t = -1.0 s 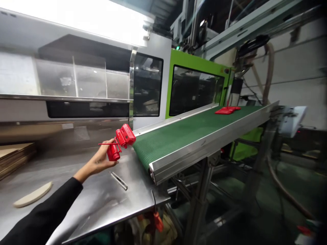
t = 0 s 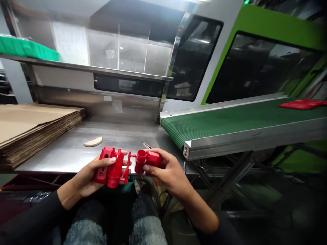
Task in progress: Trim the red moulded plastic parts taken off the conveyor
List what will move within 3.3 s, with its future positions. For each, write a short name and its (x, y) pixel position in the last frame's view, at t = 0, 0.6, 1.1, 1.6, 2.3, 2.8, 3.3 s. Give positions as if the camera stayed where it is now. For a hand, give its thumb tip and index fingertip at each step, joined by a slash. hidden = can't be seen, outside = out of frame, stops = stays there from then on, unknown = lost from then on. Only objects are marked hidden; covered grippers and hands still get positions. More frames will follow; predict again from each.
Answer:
red moulded plastic part: (109, 167) (109, 170) (104, 169) (102, 173) (105, 173) stops
red moulded plastic part: (148, 161) (144, 184) (155, 177) (162, 161) (159, 155) (164, 159) (150, 162)
thin red plastic runner: (127, 168) (127, 179) (122, 171) (121, 174) stops
left hand: (117, 160)/(124, 152) (117, 169)/(124, 157) (112, 163)/(117, 155) (111, 169)/(112, 162) (116, 169)/(117, 162) (116, 170)/(116, 167) (117, 168)/(113, 160)
right hand: (147, 167)/(143, 154) (146, 174)/(139, 163) (161, 171)/(155, 159) (175, 157)/(168, 145) (177, 152)/(167, 151) (176, 158)/(177, 152) (161, 155)/(158, 149)

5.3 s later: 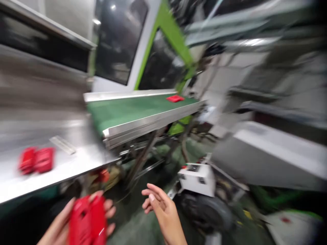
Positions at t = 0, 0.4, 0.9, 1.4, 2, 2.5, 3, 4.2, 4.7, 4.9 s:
red moulded plastic part: (88, 221) (4, 244) outside outside outside outside outside outside hidden hidden
slim metal trimming knife: (63, 145) (63, 145) (63, 145) (63, 145) (63, 145) (63, 145) (63, 145) outside outside hidden
left hand: (95, 192)/(110, 185) outside/(18, 196) outside outside outside unknown
right hand: (155, 193)/(149, 185) (44, 232)/(57, 208) (8, 242)/(26, 218) outside/(11, 227) outside outside (46, 137)/(56, 134) outside unknown

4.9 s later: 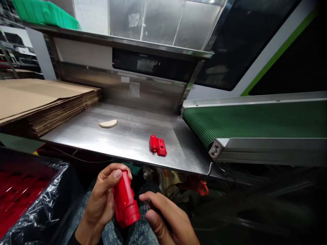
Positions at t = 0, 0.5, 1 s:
slim metal trimming knife: (151, 206) (135, 216) hidden
left hand: (121, 170)/(124, 169) (125, 177)/(134, 176) (130, 171)/(135, 168)
right hand: (147, 215)/(142, 200) (118, 220)/(121, 207) (153, 220)/(145, 200)

